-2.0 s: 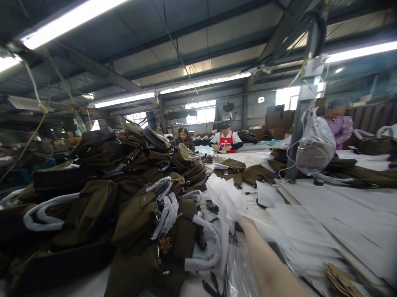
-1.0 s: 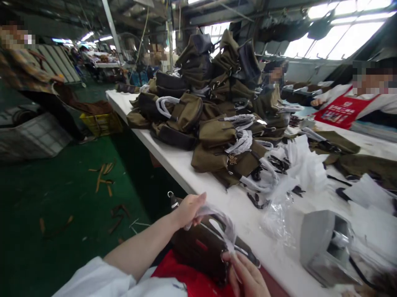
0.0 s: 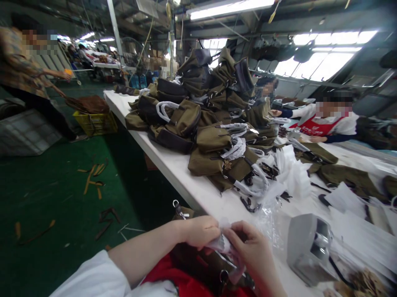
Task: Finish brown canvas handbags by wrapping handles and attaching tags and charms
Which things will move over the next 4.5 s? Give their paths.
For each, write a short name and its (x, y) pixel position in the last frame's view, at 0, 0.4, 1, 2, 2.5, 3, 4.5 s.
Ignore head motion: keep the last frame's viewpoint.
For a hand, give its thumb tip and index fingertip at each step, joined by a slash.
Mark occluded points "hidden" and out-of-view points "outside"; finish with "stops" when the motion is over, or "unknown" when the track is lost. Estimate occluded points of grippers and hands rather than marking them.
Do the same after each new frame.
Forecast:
brown canvas handbag: (208, 260) (206, 259) (205, 252) (214, 247) (242, 206) (242, 203) (237, 201)
white serrated handle tie: (222, 235) (222, 232) (223, 224) (244, 158) (256, 120) (244, 151) (242, 151)
leopard-print bear charm: hidden hidden hidden hidden (262, 236) (265, 228) (251, 231)
left hand: (218, 236)/(210, 252) (222, 235)/(207, 252) (227, 222)/(213, 242) (230, 215)/(233, 222) (265, 138)/(266, 151) (249, 178)/(245, 161) (217, 229)/(220, 213)
right hand: (225, 228)/(230, 237) (223, 219)/(220, 222) (227, 220)/(222, 226) (251, 218)/(248, 223) unknown

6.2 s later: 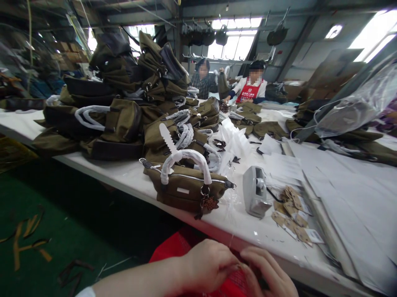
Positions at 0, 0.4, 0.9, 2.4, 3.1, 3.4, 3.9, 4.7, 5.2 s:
leopard-print bear charm: (209, 205) (209, 205) (206, 206) (202, 208) (195, 206) (197, 209) (198, 208) (203, 206) (204, 206)
left hand: (239, 271)/(241, 276) (213, 246)/(218, 245) (196, 201)/(199, 194) (202, 197)/(202, 197) (197, 195)/(200, 196) (198, 195)/(200, 198) (195, 197)/(199, 197) (197, 189)/(199, 194) (197, 184)/(198, 190)

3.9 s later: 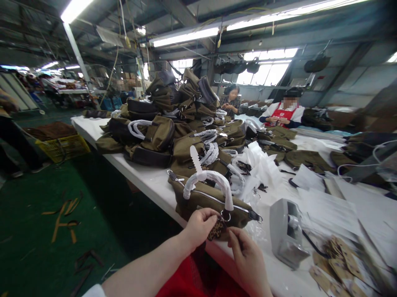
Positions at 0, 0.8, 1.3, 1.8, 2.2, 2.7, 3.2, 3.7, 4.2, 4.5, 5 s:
leopard-print bear charm: (217, 230) (223, 231) (224, 231) (222, 225) (222, 228) (224, 230) (224, 230) (227, 234) (231, 239) stops
left hand: (218, 217)/(221, 218) (220, 209)/(221, 215) (221, 204)/(221, 210) (216, 209)/(219, 209) (220, 216)/(224, 219) (224, 215)/(227, 218) (226, 211)/(228, 214) (232, 211)/(232, 216) (238, 221)/(236, 224) stops
right hand: (230, 233)/(226, 234) (228, 223)/(224, 221) (231, 221)/(227, 224) (230, 210)/(230, 220) (231, 214)/(232, 224) (228, 214)/(228, 214) (230, 209)/(228, 214) (252, 218)/(242, 220) (249, 221)/(243, 233) (248, 220)/(241, 231) (242, 220)/(239, 236)

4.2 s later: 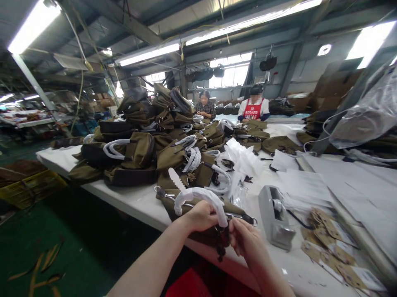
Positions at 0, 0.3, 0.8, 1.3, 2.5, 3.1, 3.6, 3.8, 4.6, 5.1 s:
leopard-print bear charm: (223, 241) (222, 242) (221, 240) (221, 243) (223, 245) (221, 241) (215, 241) (213, 247) (215, 241) (208, 247)
white tissue wrapping sheet: hidden hidden hidden hidden (246, 199) (243, 188) (279, 287) (245, 290) (219, 288) (219, 272)
left hand: (224, 221)/(224, 224) (224, 221)/(225, 224) (223, 220)/(223, 223) (223, 218)/(223, 225) (219, 232)/(218, 233) (220, 232)/(217, 231) (216, 229)/(216, 230) (215, 234)/(215, 236) (205, 234)/(209, 227) (205, 265)/(211, 246)
right hand: (233, 218)/(231, 231) (231, 217)/(228, 230) (225, 218)/(228, 235) (224, 215)/(227, 233) (248, 191)/(246, 192) (250, 186)/(250, 181) (296, 285)/(294, 276) (236, 269)/(239, 276) (225, 238)/(219, 235) (214, 240)/(208, 237)

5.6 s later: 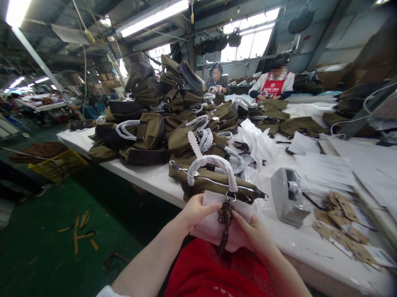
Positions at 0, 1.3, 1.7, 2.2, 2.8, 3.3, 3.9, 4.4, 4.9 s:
leopard-print bear charm: (225, 217) (220, 231) (214, 231) (209, 230) (205, 234) hidden hidden hidden hidden
white tissue wrapping sheet: (217, 224) (219, 240) (213, 237) (210, 227) (206, 232) (207, 241) (203, 243) (208, 235) (211, 226)
left hand: (222, 204)/(219, 201) (229, 217)/(227, 208) (229, 216)/(224, 208) (223, 208)/(223, 206) (221, 210)/(224, 211) (222, 213)/(217, 209) (219, 210)/(217, 214) (225, 212)/(222, 218) (225, 210)/(223, 218)
right hand: (232, 212)/(226, 210) (230, 210)/(227, 207) (226, 210)/(222, 205) (228, 203)/(231, 211) (218, 206)/(220, 211) (219, 204)/(223, 216) (219, 210)/(223, 219) (230, 214)/(233, 220) (302, 201)/(302, 207)

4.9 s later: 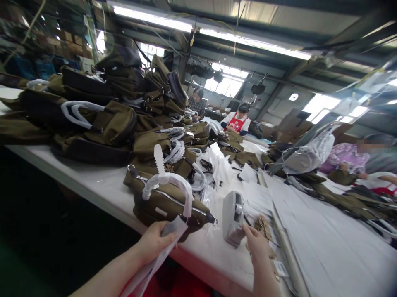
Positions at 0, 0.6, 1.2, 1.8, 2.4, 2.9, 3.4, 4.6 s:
white tissue wrapping sheet: (163, 250) (158, 252) (158, 254) (154, 261) (156, 260) (150, 259) (166, 247) (164, 236)
left hand: (183, 231)/(177, 240) (181, 231)/(177, 240) (180, 231)/(177, 238) (180, 233)/(178, 238) (180, 236)/(178, 240) (171, 226)/(175, 240) (156, 265)/(166, 254) (135, 273)/(155, 244)
right hand: (244, 222)/(243, 227) (244, 241)/(245, 243) (213, 248)/(215, 258) (177, 231)/(181, 244) (178, 237)/(180, 249) (179, 228)/(180, 247) (170, 253)/(167, 258) (160, 235)/(154, 258)

